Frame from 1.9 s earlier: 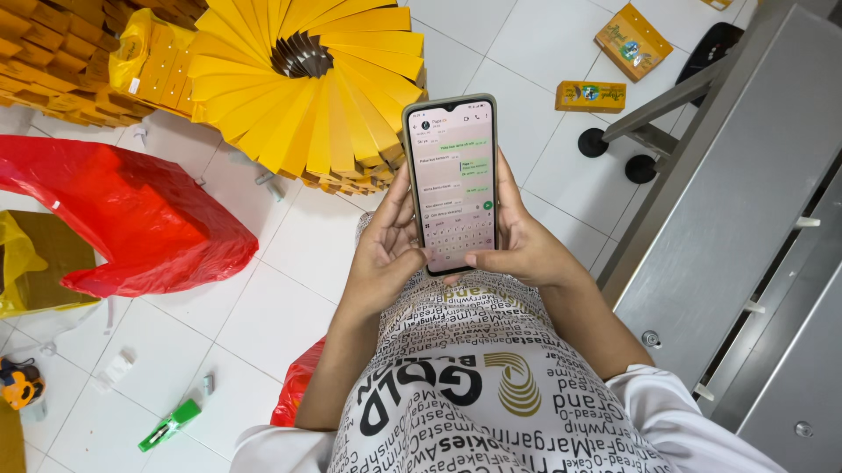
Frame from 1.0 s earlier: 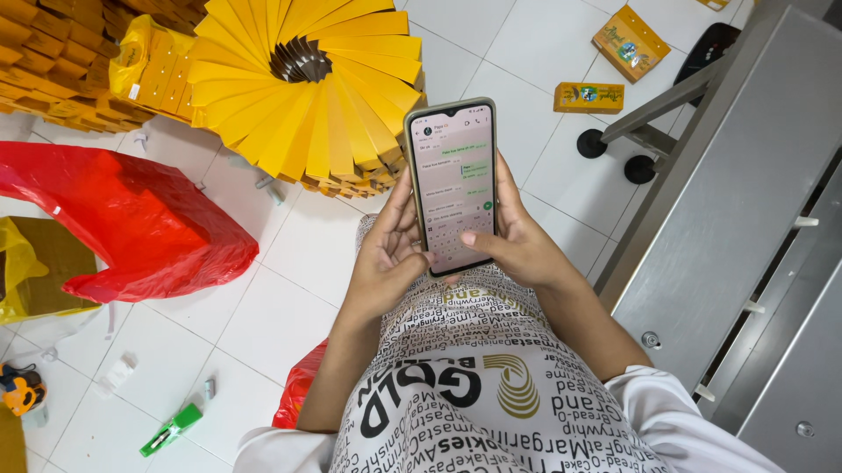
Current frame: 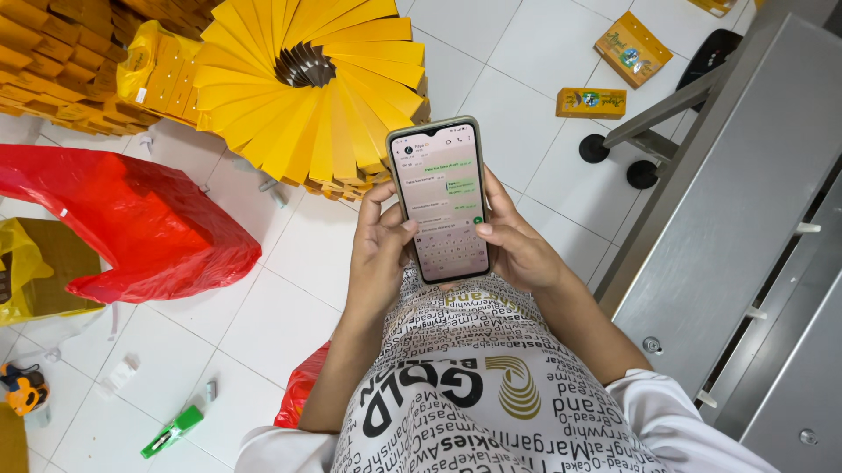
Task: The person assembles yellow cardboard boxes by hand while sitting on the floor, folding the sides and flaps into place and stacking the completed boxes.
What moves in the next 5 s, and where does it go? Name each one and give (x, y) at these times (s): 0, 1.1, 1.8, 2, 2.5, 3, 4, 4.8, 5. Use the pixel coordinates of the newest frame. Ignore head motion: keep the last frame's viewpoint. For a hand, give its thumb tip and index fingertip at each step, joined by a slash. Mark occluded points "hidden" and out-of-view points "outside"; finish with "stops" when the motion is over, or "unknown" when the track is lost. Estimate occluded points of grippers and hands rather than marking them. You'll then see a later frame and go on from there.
left hand: (408, 230)/(403, 194) (393, 217)/(398, 190) (390, 219)/(400, 192) (392, 219)/(401, 191) (421, 240)/(406, 186) (418, 242)/(404, 187) (421, 245)/(407, 189) (428, 240)/(416, 188) (436, 243)/(419, 186)
right hand: (482, 239)/(475, 162) (471, 247)/(473, 164) (470, 248)/(474, 163) (468, 252)/(473, 165) (468, 296)/(483, 171) (468, 304)/(481, 172) (467, 299)/(481, 174) (473, 221)/(469, 186) (474, 219)/(472, 184)

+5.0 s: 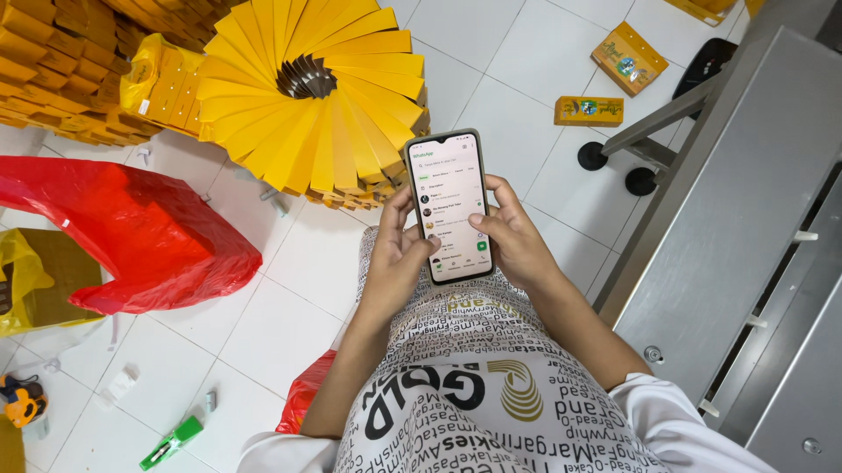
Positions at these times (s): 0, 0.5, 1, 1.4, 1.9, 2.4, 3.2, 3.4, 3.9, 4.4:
smartphone: (451, 208) (451, 198) (469, 155) (495, 82) outside outside outside outside outside outside
left hand: (437, 248)/(420, 192) (436, 210)/(418, 184) (448, 170)/(438, 131) (474, 79)/(472, 55) outside outside outside outside outside outside
right hand: (474, 224)/(472, 190) (473, 214)/(468, 183) (501, 165)/(488, 140) (531, 97)/(519, 68) outside outside outside outside outside outside

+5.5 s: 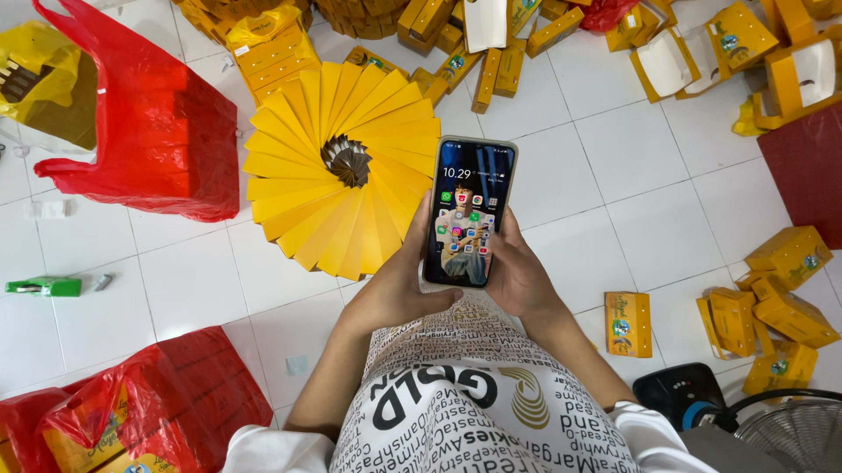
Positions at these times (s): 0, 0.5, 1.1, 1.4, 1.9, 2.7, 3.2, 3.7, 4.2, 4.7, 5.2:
smartphone: (468, 213) (463, 239) (406, 234) (367, 214) (369, 215) hidden hidden hidden hidden hidden hidden
yellow cardboard box: (485, 24) (485, 24) (485, 24) (485, 24) (485, 24) (485, 24) (485, 24) (485, 24) (485, 17) (484, 14) (512, 38)
left hand: (460, 299)/(429, 191) (469, 308)/(437, 238) (433, 251)/(398, 235) (386, 238)/(346, 222) (408, 217)/(392, 188) (554, 167)/(541, 169) (565, 95)/(561, 92) (571, 13)/(565, 19) (503, 44)/(497, 45) (519, 26)/(491, 45) (522, 41)/(515, 37)
right hand: (494, 241)/(481, 198) (494, 231)/(449, 233) (425, 264)/(424, 259) (498, 287)/(502, 281) (549, 366)/(543, 372) (694, 223)/(684, 227) (722, 86)/(718, 92) (625, 6)/(616, 4) (523, 19)/(508, 16) (516, 24)/(511, 22) (528, 27)/(517, 19)

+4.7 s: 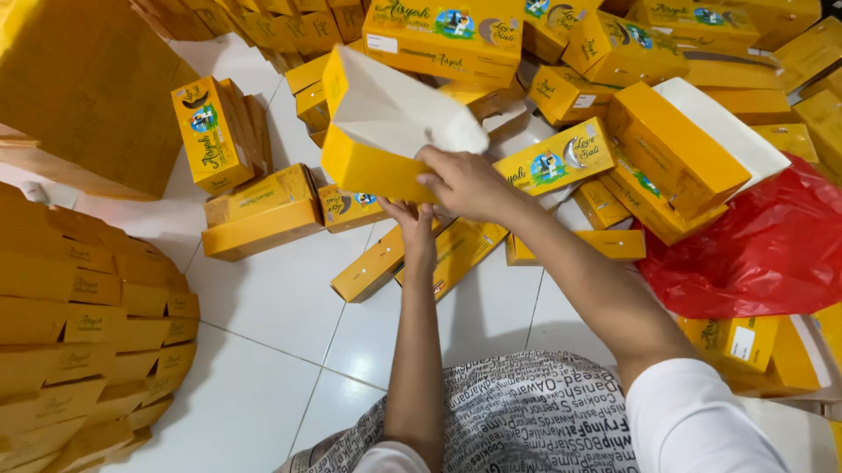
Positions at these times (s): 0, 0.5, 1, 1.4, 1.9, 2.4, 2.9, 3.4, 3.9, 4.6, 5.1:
yellow cardboard box: (395, 129) (379, 216) (417, 170) (438, 168) (414, 308) (414, 308) (414, 308) (414, 308) (430, 278) (351, 240) (423, 252)
yellow cardboard box: (460, 256) (451, 262) (441, 267) (384, 264) (455, 239) (391, 222) (388, 244) (366, 246) (432, 200) (399, 221) (429, 244)
yellow cardboard box: (375, 264) (375, 264) (375, 264) (306, 285) (247, 314) stops
left hand: (428, 197)/(379, 196) (377, 240)/(392, 217) (458, 255)/(446, 234) (396, 272)/(361, 270) (432, 268)/(438, 225) (369, 236)/(347, 229) (363, 261)/(380, 234) (331, 263)/(355, 245) (431, 287)/(403, 258) (355, 267)/(374, 248) (411, 281)/(366, 272)
right hand: (422, 188)/(420, 179) (415, 218)/(404, 182) (442, 233)/(438, 226) (481, 236)/(451, 241) (521, 140)/(448, 160) (440, 277)/(406, 229) (405, 240)/(398, 201) (410, 297)/(402, 294) (441, 256)/(430, 259) (416, 320)/(397, 313) (520, 271)/(511, 215)

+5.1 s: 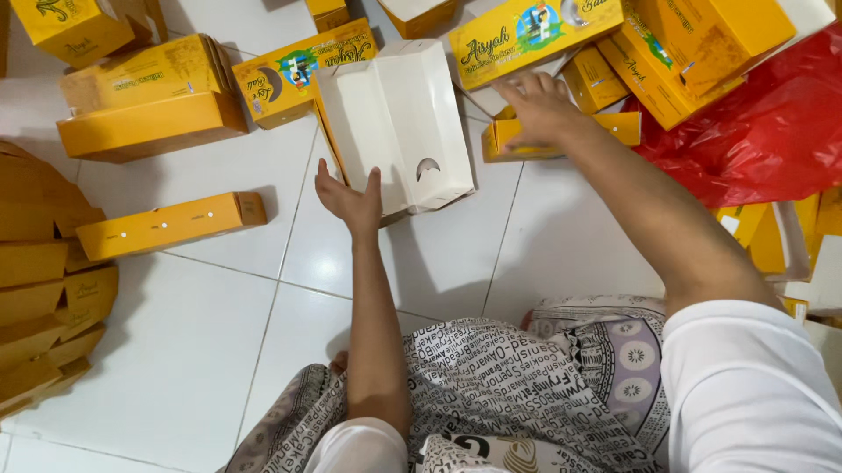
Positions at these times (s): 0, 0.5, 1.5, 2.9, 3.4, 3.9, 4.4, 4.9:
yellow cardboard box: (388, 138) (345, 146) hidden (413, 158) (333, 106) (401, 141) (407, 126) (432, 186)
yellow cardboard box: (395, 127) (357, 133) hidden (420, 151) (353, 93) (407, 139) (411, 124) (434, 184)
yellow cardboard box: (563, 135) (426, 130) (395, 120) (433, 37) (413, 87) (413, 135) (417, 121) (439, 180)
yellow cardboard box: (535, 29) (535, 29) (535, 29) (535, 29) (535, 29) (535, 29) (536, 13) outside
left hand: (376, 174)/(319, 166) (397, 159)/(433, 133) (348, 153)/(361, 124) (409, 199)/(388, 185) (393, 191)/(330, 145) (376, 205)/(339, 189) (388, 156)/(365, 129) (433, 149)/(374, 109)
right hand: (504, 159)/(496, 88) (448, 63)/(415, 73) (428, 34)/outside (432, 105)/(414, 99) (422, 242)/(399, 207) (446, 134)/(430, 131) (540, 41)/(601, 41) outside

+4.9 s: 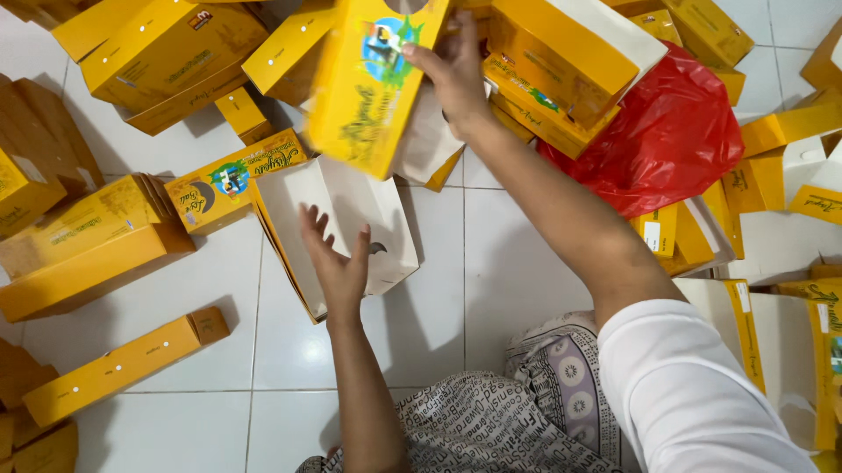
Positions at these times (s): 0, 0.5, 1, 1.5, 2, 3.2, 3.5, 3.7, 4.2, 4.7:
yellow cardboard box: (335, 236) (335, 236) (335, 236) hidden hidden (392, 219) (402, 189) (391, 212) (271, 261) (271, 261)
yellow cardboard box: (338, 234) (338, 234) (338, 234) hidden hidden (397, 216) (406, 188) (393, 211) (272, 260) (272, 260)
yellow cardboard box: (342, 233) (342, 233) (342, 233) (342, 233) (342, 233) (406, 216) (410, 187) (393, 210) (273, 258) (273, 258)
yellow cardboard box: (375, 72) (280, 230) (269, 170) (283, 220) (268, 243) (432, 98) (414, 182) (394, 206) (273, 256) (273, 256)
yellow cardboard box: (428, 147) (428, 147) (428, 147) (428, 147) (428, 147) (428, 147) (428, 147) (428, 147) (454, 129) (351, 208)
left hand: (364, 236)/(302, 213) (240, 291)/(188, 284) (285, 273)/(221, 253) (272, 295)/(256, 252) (198, 267)/(227, 226) (398, 260)/(362, 243) (388, 259)/(358, 246) (370, 292)/(347, 271) (243, 311)/(186, 332) (337, 247)/(366, 233)
right hand: (408, 55)/(435, 27) (319, 156)/(318, 191) (296, 230)/(264, 184) (291, 273)/(257, 180) (290, 303)/(240, 229) (377, 198)/(379, 160) (415, 303)/(402, 257) (419, 294)/(402, 279) (483, 223)/(458, 194) (363, 237)/(377, 265)

